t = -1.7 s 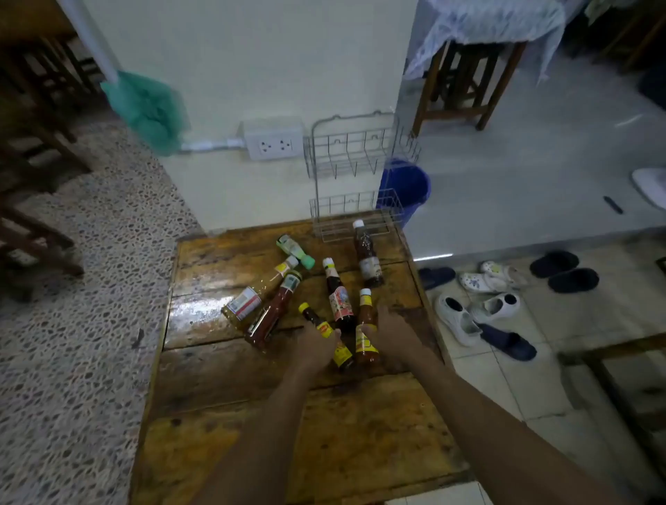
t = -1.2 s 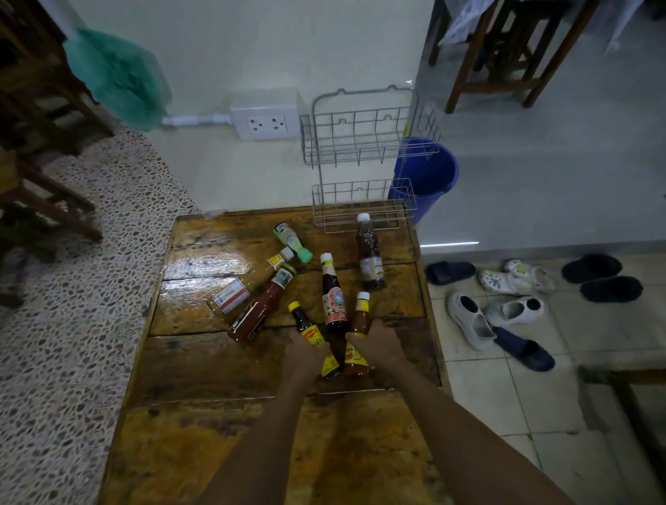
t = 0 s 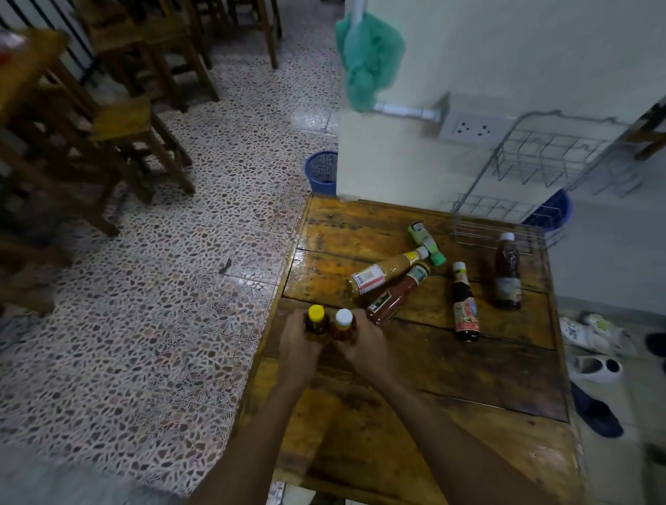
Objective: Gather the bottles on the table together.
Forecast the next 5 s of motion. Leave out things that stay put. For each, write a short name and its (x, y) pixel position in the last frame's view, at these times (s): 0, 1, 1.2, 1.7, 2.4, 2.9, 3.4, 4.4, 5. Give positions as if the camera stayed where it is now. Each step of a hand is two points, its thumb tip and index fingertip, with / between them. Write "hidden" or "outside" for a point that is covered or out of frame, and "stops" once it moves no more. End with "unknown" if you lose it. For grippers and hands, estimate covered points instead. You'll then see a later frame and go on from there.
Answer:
dark sauce bottle with pink label and patterned cap: (464, 303) (464, 303) (464, 303) (468, 304) (378, 363) (310, 359) (313, 354) (315, 349) (315, 349)
brown sauce bottle with white cap: (508, 272) (508, 272) (508, 272) (503, 289) (405, 348) (346, 364) (344, 355) stops
left hand: (327, 338)/(318, 322) (463, 329)/(445, 332) (488, 303)/(454, 301) (483, 312)/(462, 306) (396, 378)/(375, 359) (326, 371)/(311, 351) (325, 365)/(311, 342) (436, 350)/(423, 319) (437, 349)/(428, 321)
right hand: (334, 341)/(343, 320) (507, 292)/(516, 286) (508, 279)/(521, 272) (495, 293)/(505, 290) (398, 377)/(399, 343) (336, 378)/(338, 351) (327, 375)/(345, 345) (446, 294)/(451, 276) (445, 260)/(451, 258)

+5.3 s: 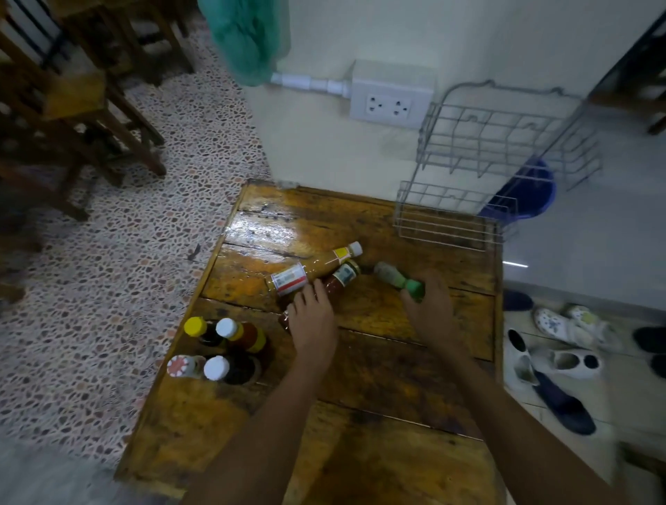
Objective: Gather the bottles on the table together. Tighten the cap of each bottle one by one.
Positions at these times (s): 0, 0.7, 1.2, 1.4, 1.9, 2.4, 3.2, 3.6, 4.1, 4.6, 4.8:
red ketchup bottle with gold cap: (324, 292) (425, 327) (448, 358) (448, 359) (439, 368) (333, 373) (286, 357) stops
small green bottle with green cap: (399, 280) (478, 358) (476, 371) (479, 370) (465, 378) (361, 355) (314, 328) stops
tall yellow sauce bottle with white cap: (312, 270) (312, 270) (312, 270) (312, 270) (312, 270) (312, 270) (312, 270) (312, 270) (312, 270) (353, 291) (398, 337)
left hand: (327, 311)/(314, 281) (428, 358)/(423, 323) (450, 381)/(454, 345) (450, 381)/(448, 341) (443, 392)/(440, 350) (350, 389)/(337, 361) (308, 366)/(291, 340) (310, 388)/(279, 358) (337, 412)/(309, 375) (345, 421)/(329, 376) (379, 426)/(367, 374)
right hand: (405, 293)/(415, 284) (477, 368)/(488, 348) (471, 384)/(483, 362) (471, 384)/(487, 361) (457, 397)/(469, 371) (351, 368)/(362, 342) (306, 343)/(311, 316) (307, 349)/(314, 300) (318, 282)/(316, 252) (357, 308)/(365, 281) (397, 356)/(413, 329)

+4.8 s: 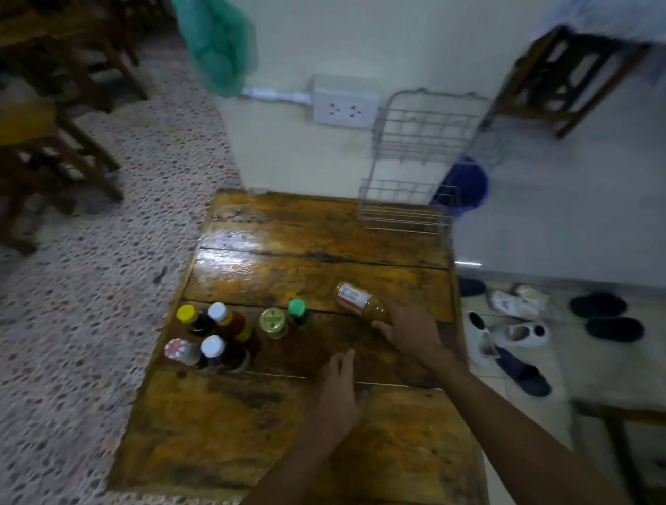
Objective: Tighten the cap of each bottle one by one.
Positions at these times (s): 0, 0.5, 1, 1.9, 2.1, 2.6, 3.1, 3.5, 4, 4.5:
tall yellow sauce bottle with white cap: (373, 307) (401, 412) (395, 382) (417, 392) (413, 388) (415, 378) (419, 372) (422, 374) (418, 358) (422, 351)
left hand: (365, 387)/(349, 344) (385, 415)/(390, 370) (395, 424)/(392, 393) (434, 431)/(424, 413) (427, 426)/(417, 403) (413, 420)/(404, 382) (424, 414)/(414, 377) (414, 405)/(409, 358) (424, 402)/(414, 358) (441, 390)/(417, 358)
right hand: (374, 323)/(384, 300) (391, 404)/(405, 414) (446, 309)/(453, 339) (471, 315)/(470, 349) (467, 320)/(467, 351) (468, 330)/(462, 358) (481, 322)/(474, 359) (469, 327)/(468, 358) (479, 311)/(477, 345) (460, 320)/(458, 323)

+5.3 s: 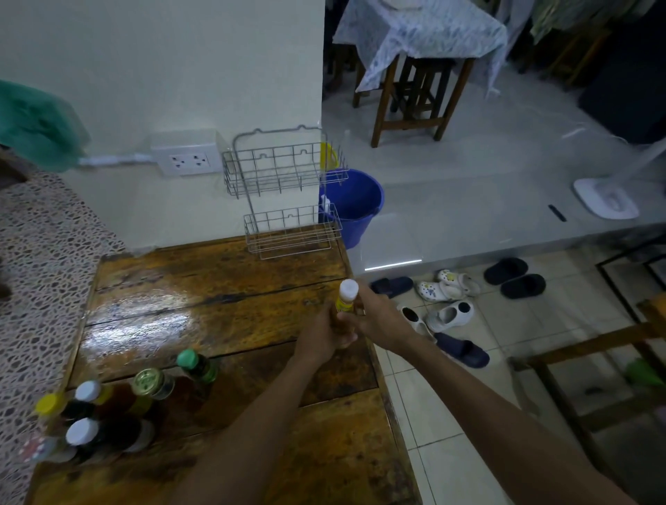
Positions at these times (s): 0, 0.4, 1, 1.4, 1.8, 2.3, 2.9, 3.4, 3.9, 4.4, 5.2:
red ketchup bottle with gold cap: (170, 389) (170, 389) (170, 389) (170, 389) (168, 421) (237, 421) (295, 405) (298, 406) (308, 416) (315, 423) (324, 422)
tall yellow sauce bottle with white cap: (346, 310) (341, 325) stops
left hand: (357, 333)/(344, 308) (349, 343)/(338, 316) (308, 355)/(292, 332) (218, 413)/(198, 404) (194, 431)/(168, 412) (265, 430)/(250, 403) (309, 425)/(293, 402) (299, 429)/(287, 398) (311, 452)/(308, 407) (307, 448)/(300, 415) (314, 453)/(313, 413)
right hand: (341, 316)/(344, 289) (333, 329)/(335, 304) (323, 321)/(328, 280) (159, 395)/(149, 358) (131, 418)/(144, 389) (190, 397)/(245, 379) (303, 363)/(319, 374) (320, 371)/(326, 370) (335, 376)/(335, 372) (352, 404)/(349, 386) (360, 403)/(359, 388)

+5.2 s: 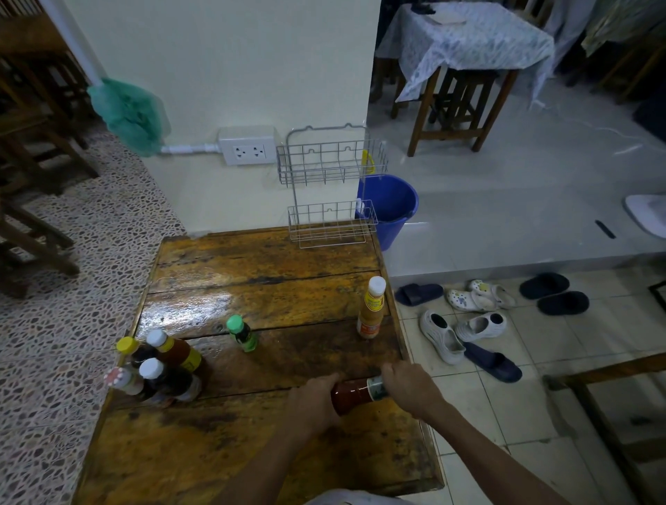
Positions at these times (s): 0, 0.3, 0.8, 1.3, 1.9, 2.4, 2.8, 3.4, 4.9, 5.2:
red ketchup bottle with gold cap: (353, 394) (361, 392) (382, 344) (380, 332) (377, 338) (382, 335) stops
small green bottle with green cap: (242, 333) (242, 333) (242, 333) (242, 333) (242, 333) (242, 333) (241, 341) (270, 358) (334, 400) (357, 383)
left hand: (342, 419)/(343, 384) (347, 403)/(345, 372) (393, 363)/(380, 340) (387, 347)/(383, 334) (379, 364)/(362, 343) (256, 365)/(243, 360) (251, 353)/(240, 335) (278, 368)/(275, 359) (321, 395)/(326, 376) (353, 401)/(352, 374)
right hand: (388, 379)/(387, 366) (391, 370)/(393, 395) (377, 329)/(400, 330) (371, 320)/(393, 309) (372, 324)/(403, 296) (227, 328)/(237, 301) (221, 332)/(238, 325) (267, 329)/(278, 338) (355, 391)/(348, 402) (353, 371)/(367, 378)

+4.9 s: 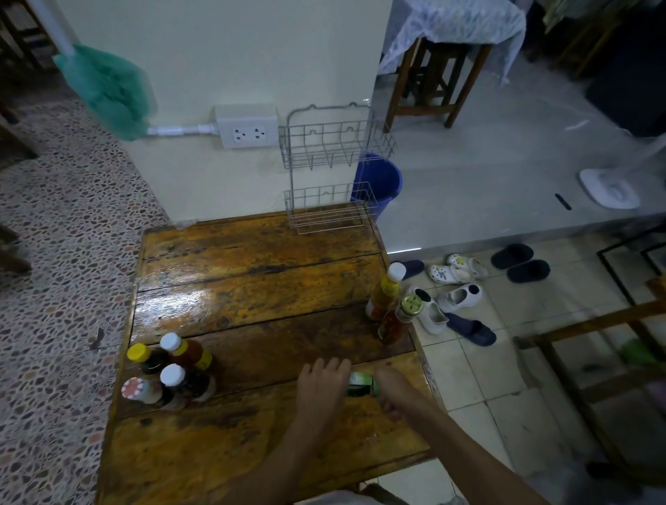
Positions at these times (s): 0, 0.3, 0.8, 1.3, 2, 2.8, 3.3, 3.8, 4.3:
brown sauce bottle with white cap: (189, 382) (189, 382) (189, 382) (189, 382) (189, 382) (254, 369) (287, 363) (284, 350) (289, 371)
small green bottle with green cap: (359, 384) (381, 366) (391, 357) (389, 353) stops
left hand: (345, 381)/(347, 363) (375, 383)/(372, 357) (390, 365)/(385, 344) (388, 374)/(371, 339) (224, 412)/(204, 400) (272, 384)/(265, 359) (281, 382)/(272, 360) (283, 379)/(275, 353) (274, 388)/(267, 365)
right hand: (379, 374)/(372, 385) (379, 356)/(391, 361) (386, 358)/(395, 342) (392, 366)/(402, 341) (166, 390)/(159, 355) (240, 350)/(263, 345) (302, 326)/(322, 334) (294, 315)/(312, 326) (314, 346)/(317, 364)

